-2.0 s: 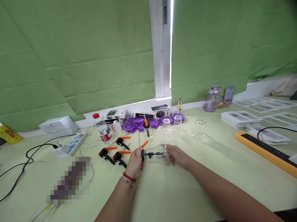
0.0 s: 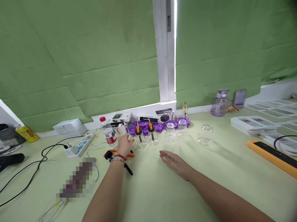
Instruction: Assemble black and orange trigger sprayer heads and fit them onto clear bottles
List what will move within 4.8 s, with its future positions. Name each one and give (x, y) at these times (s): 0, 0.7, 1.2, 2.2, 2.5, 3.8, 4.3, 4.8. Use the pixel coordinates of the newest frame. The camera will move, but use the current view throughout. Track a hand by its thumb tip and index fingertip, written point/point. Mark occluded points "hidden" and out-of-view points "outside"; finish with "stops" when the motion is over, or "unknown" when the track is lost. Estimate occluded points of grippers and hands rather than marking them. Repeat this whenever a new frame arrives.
black and orange sprayer head: (126, 165) (124, 160) (126, 155) (142, 163) (144, 165) (146, 162) stops
clear bottle: (170, 132) (170, 132) (173, 133) (161, 163) (163, 164) (162, 161) stops
left hand: (134, 139)/(131, 138) (124, 156)/(123, 154) (129, 153)/(131, 152) (146, 151)/(146, 158) (147, 154)/(148, 162) (145, 153)/(146, 160) stops
right hand: (165, 158)/(160, 152) (166, 139)/(176, 130) (168, 140)/(178, 132) (170, 172)/(162, 155) (172, 171)/(160, 159) (171, 159)/(165, 151) (172, 163)/(165, 146) (170, 166)/(164, 148)

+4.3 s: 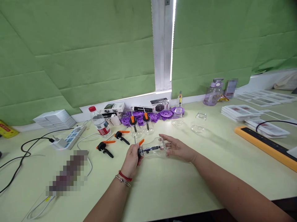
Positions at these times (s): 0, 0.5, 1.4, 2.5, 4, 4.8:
black and orange sprayer head: (141, 152) (141, 152) (140, 151) (141, 152) (141, 152) (161, 117)
clear bottle: (156, 148) (157, 149) (156, 147) (157, 150) (156, 151) (161, 127)
left hand: (139, 143)/(141, 150) (138, 143)/(141, 149) (137, 143)/(138, 149) (139, 143)/(140, 150) (140, 145)/(140, 150) (128, 151)/(133, 146)
right hand: (167, 150)/(161, 135) (165, 153)/(159, 137) (164, 149)/(158, 138) (164, 149)/(158, 140) (162, 152)/(157, 137) (159, 132)/(163, 122)

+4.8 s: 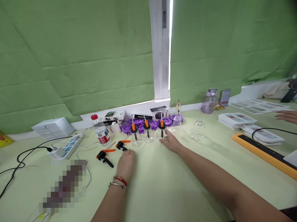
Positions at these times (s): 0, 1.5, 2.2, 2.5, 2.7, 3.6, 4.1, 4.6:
black and orange sprayer head: (122, 146) (125, 155) (138, 157) (143, 159) (145, 160) (145, 162) (144, 163) (146, 164)
clear bottle: (177, 125) (182, 127) (161, 153) (159, 157) (159, 157) (160, 159) (161, 161) (162, 161)
left hand: (129, 160)/(134, 155) (127, 151)/(122, 151) (135, 149)/(135, 153) (140, 150)/(142, 154) (143, 151)/(145, 155) (146, 153)/(147, 158) (143, 152)/(147, 159) (145, 152)/(149, 159)
right hand: (160, 139)/(164, 129) (174, 133)/(185, 125) (174, 157)/(162, 147) (172, 161)/(159, 150) (172, 161)/(159, 151) (170, 164)/(161, 148) (167, 169)/(162, 151) (167, 170)/(164, 150)

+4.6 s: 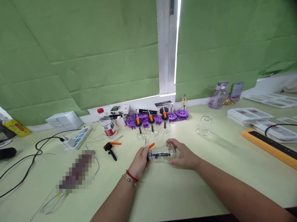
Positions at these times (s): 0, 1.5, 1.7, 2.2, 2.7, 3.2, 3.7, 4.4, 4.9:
right hand: (170, 162)/(167, 143) (169, 158)/(166, 146) (169, 166)/(166, 146) (170, 167)/(166, 146) (171, 144)/(166, 144) (170, 148)/(167, 153) (170, 156)/(165, 139) (173, 151)/(167, 138) (172, 152)/(167, 137)

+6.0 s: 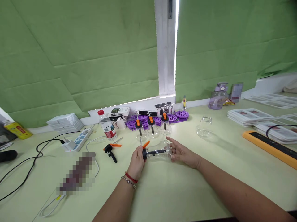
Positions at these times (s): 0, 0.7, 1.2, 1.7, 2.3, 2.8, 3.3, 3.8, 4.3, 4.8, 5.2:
right hand: (172, 155)/(166, 140) (171, 158)/(165, 140) (171, 155)/(166, 139) (170, 150)/(164, 146) (170, 154)/(163, 142) stops

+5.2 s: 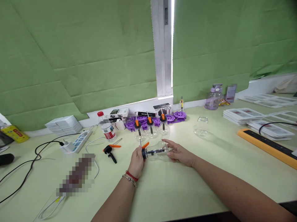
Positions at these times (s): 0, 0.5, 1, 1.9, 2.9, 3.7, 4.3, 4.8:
black and orange sprayer head: (144, 153) (144, 153) (143, 152) (180, 118) (176, 116) stops
clear bottle: (160, 150) (160, 151) (159, 151) (179, 129) (177, 126) stops
black and orange sprayer head: (109, 150) (109, 150) (109, 150) (112, 148) (126, 152) (129, 152) (131, 151) (137, 151)
clear bottle: (201, 126) (201, 126) (201, 126) (201, 126) (201, 126) (200, 125) (167, 140) (164, 144)
left hand: (141, 145)/(146, 151) (140, 145)/(145, 152) (140, 145)/(144, 152) (120, 148)/(117, 146) (123, 150)/(121, 149) unknown
right hand: (167, 153)/(163, 140) (167, 151)/(163, 142) (167, 155)/(163, 141) (175, 134)/(183, 125) (176, 130)/(184, 121) (193, 131)/(205, 126) (178, 142)/(171, 131) (177, 146)/(168, 135)

